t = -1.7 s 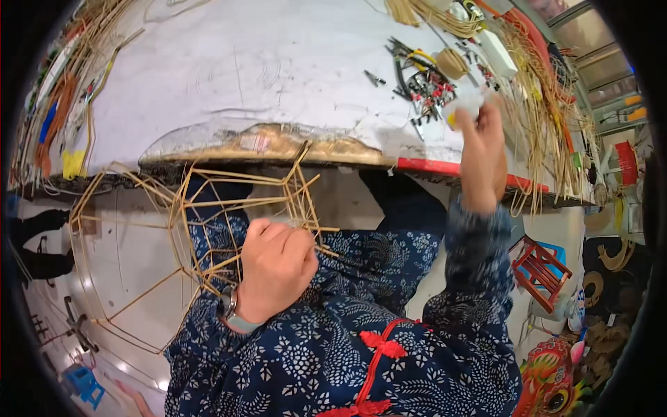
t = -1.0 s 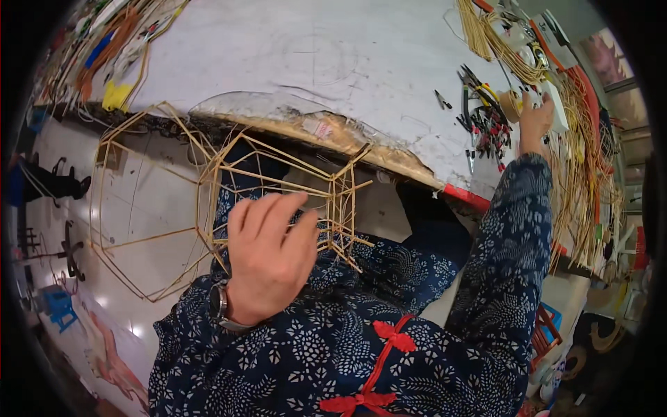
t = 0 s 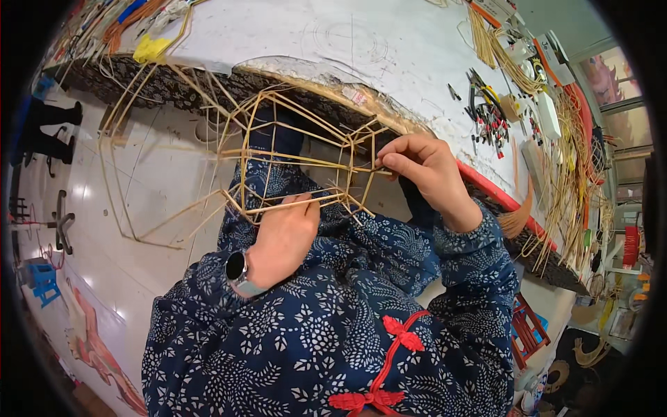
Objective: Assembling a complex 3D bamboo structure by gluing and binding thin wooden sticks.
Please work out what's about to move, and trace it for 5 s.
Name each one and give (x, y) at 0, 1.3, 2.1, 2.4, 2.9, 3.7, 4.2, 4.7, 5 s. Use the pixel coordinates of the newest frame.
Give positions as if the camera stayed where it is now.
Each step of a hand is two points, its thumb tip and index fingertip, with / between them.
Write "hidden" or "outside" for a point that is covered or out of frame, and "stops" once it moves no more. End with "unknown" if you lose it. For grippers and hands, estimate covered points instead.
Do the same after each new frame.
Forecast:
bamboo stick frame: (240, 162) (264, 151) (274, 153) (275, 149) (271, 154) (271, 154) (271, 154) (264, 151) (262, 154)
thin copper-colored binding wire: hidden hidden hidden hidden (414, 207) (402, 187) (401, 177) (392, 167) (388, 171)
left hand: (312, 223)/(317, 208) (347, 172)/(368, 154) (374, 207)/(392, 189) (380, 199)/(399, 182) (400, 217)/(405, 207) (385, 154)/(387, 173) (384, 164)/(383, 160) (374, 166)/(377, 148) (375, 170)/(374, 158)
right hand: (388, 158)/(382, 156) (413, 149)/(404, 138) (509, 184)/(511, 186) (510, 184)/(512, 186) (422, 213)/(424, 207) (417, 192)/(411, 200) (414, 190)/(412, 188) (405, 171)/(402, 172) (391, 175)/(388, 175)

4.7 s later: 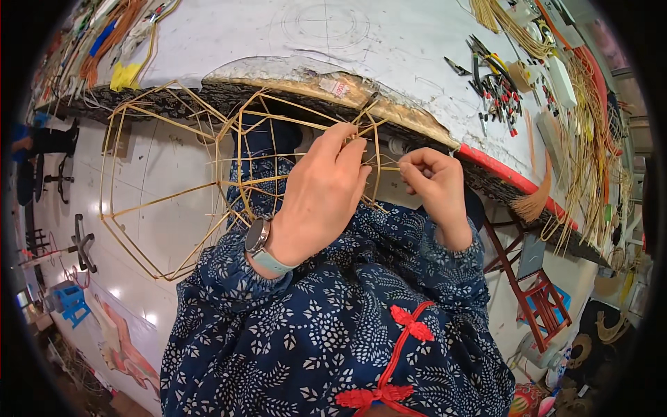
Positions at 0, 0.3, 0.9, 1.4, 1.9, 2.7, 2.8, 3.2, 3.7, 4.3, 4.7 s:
thin copper-colored binding wire: (388, 161) (379, 170) (383, 189) (382, 184) hidden hidden hidden hidden hidden hidden hidden
left hand: (360, 169)/(360, 149) (362, 173)/(359, 160) (371, 201)/(376, 193) (367, 192)/(373, 180) (361, 179)/(366, 172) (363, 170)/(368, 159) (367, 174)/(368, 167) (368, 173)/(367, 171) (364, 178)/(366, 175) (369, 174)/(366, 174) (370, 174)/(366, 169)
right hand: (402, 165)/(400, 165) (384, 173)/(382, 172) (387, 191)/(388, 188) (386, 190)/(390, 182) (363, 191)/(380, 166) (399, 178)/(398, 175) (401, 168)/(398, 169) (387, 161)/(387, 157) (377, 197)/(371, 188) (377, 206)/(377, 196) (385, 175)/(371, 168)

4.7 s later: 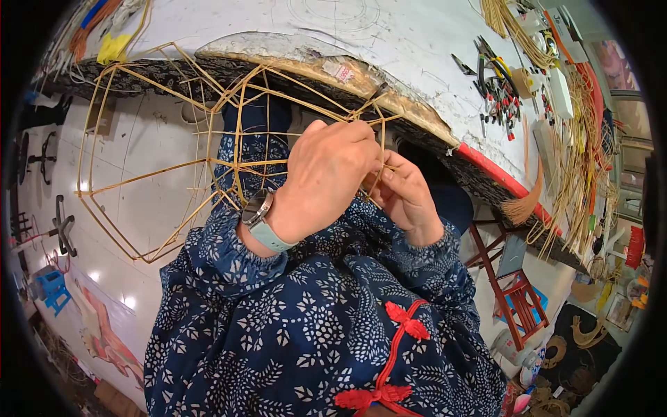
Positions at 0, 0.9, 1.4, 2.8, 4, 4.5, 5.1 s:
white glue bottle: hidden hidden hidden (543, 99) (408, 221) stops
left hand: (369, 166)/(366, 160) (370, 168)/(367, 172) (372, 169)/(375, 165) (365, 185)/(370, 181) stops
right hand: (384, 168)/(369, 159) (392, 159)/(393, 160) (386, 179)/(388, 173) (529, 86)/(539, 90) (395, 225)/(408, 201) stops

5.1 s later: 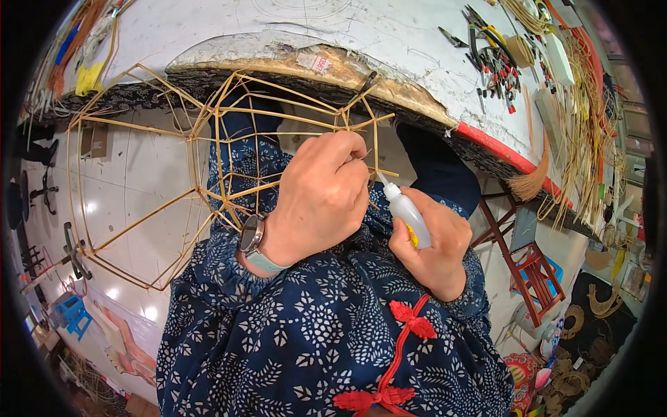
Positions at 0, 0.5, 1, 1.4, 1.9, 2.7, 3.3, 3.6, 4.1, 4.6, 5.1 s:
bamboo stick frame: (219, 172) (218, 166) (211, 162) (204, 168) (190, 211) (189, 214) (214, 208) (200, 200) (210, 189) (207, 184) (199, 190)
white glue bottle: (409, 216) (489, 175) (530, 52) hidden hidden hidden hidden hidden hidden hidden hidden
small black clip: (369, 81) (372, 81) (363, 77) (368, 89) (375, 129) (364, 160) (361, 176) hidden hidden hidden hidden
left hand: (359, 182)/(358, 180) (356, 180)/(362, 171) (292, 190)/(300, 164) (297, 213)/(306, 195) (292, 263)/(300, 245) (322, 251)/(335, 227) (334, 192)/(343, 176) (325, 181)/(333, 167) (340, 172)/(345, 159) (334, 175)/(341, 155) (328, 173)/(335, 159)
right hand: (397, 220)/(405, 191) (474, 176)/(487, 152) (528, 52)/(538, 53) (507, 47)/(504, 40) (387, 120)/(374, 125) (381, 153)/(374, 141) (378, 166)/(371, 149) (439, 116)/(442, 99) (536, 140)/(541, 133) (541, 140)/(545, 136) (545, 142)/(548, 142)

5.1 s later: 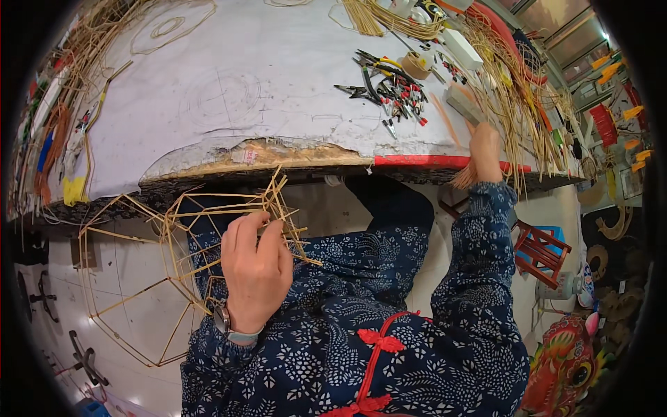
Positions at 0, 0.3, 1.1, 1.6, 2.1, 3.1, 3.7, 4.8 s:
thin copper-colored binding wire: hidden hidden (292, 230) (299, 228) (327, 199) (312, 236) (305, 237) hidden
left hand: (277, 234)/(277, 222) (307, 242)/(306, 225) (243, 219)/(261, 237) (260, 230)/(269, 237) (264, 215)/(265, 203) (303, 257)/(303, 249) (298, 255)/(300, 243) (300, 230)/(298, 218)
right hand: (474, 132)/(477, 130) (383, 206)/(378, 200) (308, 216)/(310, 225) (320, 234)/(318, 233) (350, 206)/(350, 207) (315, 235)/(313, 230) (317, 231)/(312, 225) (329, 212)/(328, 207)

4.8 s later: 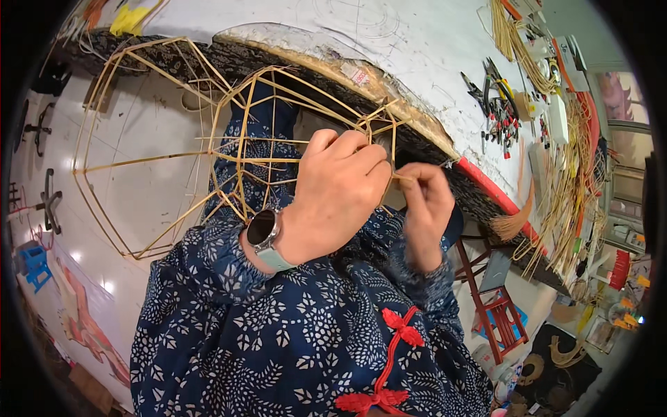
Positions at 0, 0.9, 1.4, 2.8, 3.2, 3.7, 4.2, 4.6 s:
bamboo stick frame: (231, 148) (234, 144) (239, 142) (232, 147) (232, 145) (230, 146) (248, 141) (248, 130)
thin copper-colored binding wire: hidden (365, 235) (372, 207) (392, 198) hidden hidden hidden hidden
left hand: (374, 180)/(381, 168) (369, 188)/(377, 181) (364, 191)/(367, 188) (374, 186)/(381, 173) (364, 191)/(371, 182) stops
right hand: (402, 179)/(405, 174) (384, 208)/(378, 198) (388, 183)/(387, 177) (375, 196)/(400, 175) (375, 194)/(410, 172) (372, 195)/(408, 174) (470, 152)/(488, 142) (534, 107)/(536, 113)

